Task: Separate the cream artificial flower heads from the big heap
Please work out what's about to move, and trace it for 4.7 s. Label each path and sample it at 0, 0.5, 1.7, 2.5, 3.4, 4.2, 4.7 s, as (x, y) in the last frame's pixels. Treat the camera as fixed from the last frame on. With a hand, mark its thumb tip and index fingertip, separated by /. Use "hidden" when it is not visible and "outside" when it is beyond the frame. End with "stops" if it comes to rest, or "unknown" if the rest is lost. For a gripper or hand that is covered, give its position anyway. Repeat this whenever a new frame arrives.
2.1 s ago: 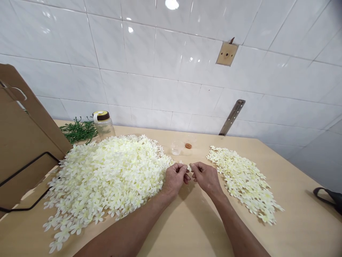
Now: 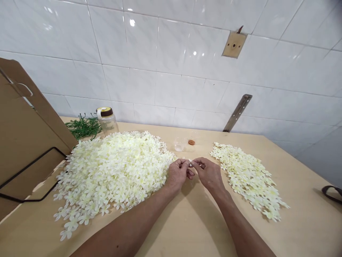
right hand: (193, 162)/(192, 164) (193, 161)/(193, 166) (196, 161)/(197, 170) (201, 158)/(203, 162) (193, 162)/(193, 162) (198, 161)/(198, 169) (195, 161)/(194, 166)

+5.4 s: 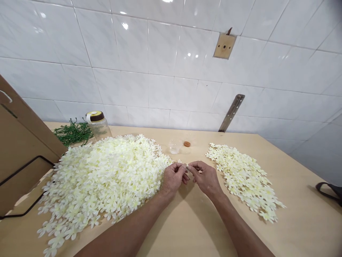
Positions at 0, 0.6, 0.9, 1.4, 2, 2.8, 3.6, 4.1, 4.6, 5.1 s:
right hand: (189, 166)/(188, 168) (191, 165)/(188, 169) (192, 165)/(189, 171) (190, 165)/(190, 168) (191, 165)/(190, 170) (194, 162)/(194, 168) (201, 162)/(199, 164) (167, 156)/(164, 149) (190, 166)/(191, 164) (190, 167)/(189, 169)

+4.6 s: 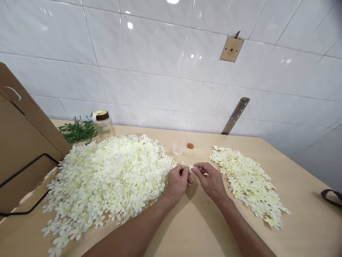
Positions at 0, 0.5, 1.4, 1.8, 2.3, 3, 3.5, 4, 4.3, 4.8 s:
small stack of cream flower heads: (191, 169) (192, 171) (193, 172) (192, 170) (193, 171) (194, 172) (193, 173) (194, 174) (197, 173) (198, 176)
right hand: (195, 168)/(196, 166) (195, 169)/(193, 171) (196, 168)/(194, 174) (194, 169)/(194, 173) (196, 168)/(195, 175) (197, 168)/(197, 175) (197, 169)/(196, 169) (193, 173)/(197, 181) (196, 171)/(196, 174) (198, 169)/(200, 181)

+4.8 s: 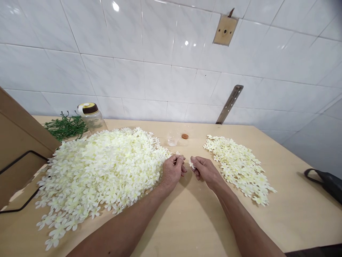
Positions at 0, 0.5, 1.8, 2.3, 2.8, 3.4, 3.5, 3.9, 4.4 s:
small stack of cream flower heads: (191, 164) (191, 163) (190, 164) (191, 165) (191, 172) (190, 167) (190, 167) (189, 164) (186, 163)
cream artificial flower head: hidden hidden hidden (190, 160) (190, 160) (204, 154) (194, 152) hidden hidden
left hand: (184, 157)/(185, 161) (188, 159)/(188, 163) (189, 161)/(189, 163) (191, 162)/(189, 164) (188, 159)/(186, 163) (194, 176)/(195, 173) (192, 175)/(194, 175) (187, 163)/(189, 166) (184, 161)/(185, 164)
right hand: (191, 157)/(194, 169) (192, 157)/(192, 162) (193, 155)/(192, 164) (193, 156)/(195, 166) (194, 155)/(193, 163) (203, 151)/(203, 155) (197, 154)/(195, 153) (195, 155)/(194, 158) (187, 161)/(190, 167)

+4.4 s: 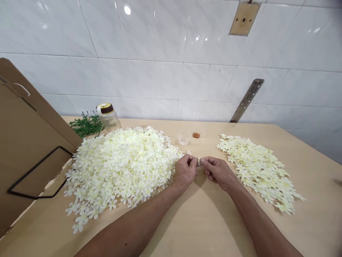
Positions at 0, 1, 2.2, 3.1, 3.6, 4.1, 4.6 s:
right hand: (200, 160)/(202, 167) (203, 157)/(206, 167) (202, 159)/(204, 169) (206, 157)/(206, 166) (209, 156)/(209, 166) (210, 156)/(209, 164) (213, 152)/(211, 162)

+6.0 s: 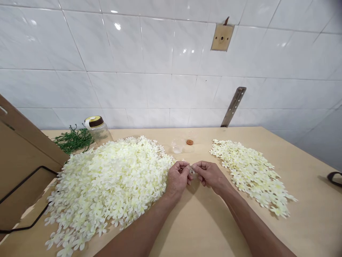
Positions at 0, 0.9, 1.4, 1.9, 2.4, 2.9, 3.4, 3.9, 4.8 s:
left hand: (191, 165)/(188, 166) (193, 166)/(191, 171) (190, 166)/(189, 169) (192, 167)/(192, 171) (192, 169)/(191, 173) (191, 168)/(191, 173) (188, 165)/(188, 170) (190, 163)/(193, 174) (192, 165)/(188, 166)
right hand: (191, 166)/(193, 171) (195, 165)/(197, 173) (195, 167)/(197, 172) (194, 168)/(197, 172) (193, 170)/(197, 174) (193, 171)/(197, 176) (194, 168)/(199, 174) (195, 168)/(202, 178) (201, 167)/(203, 172)

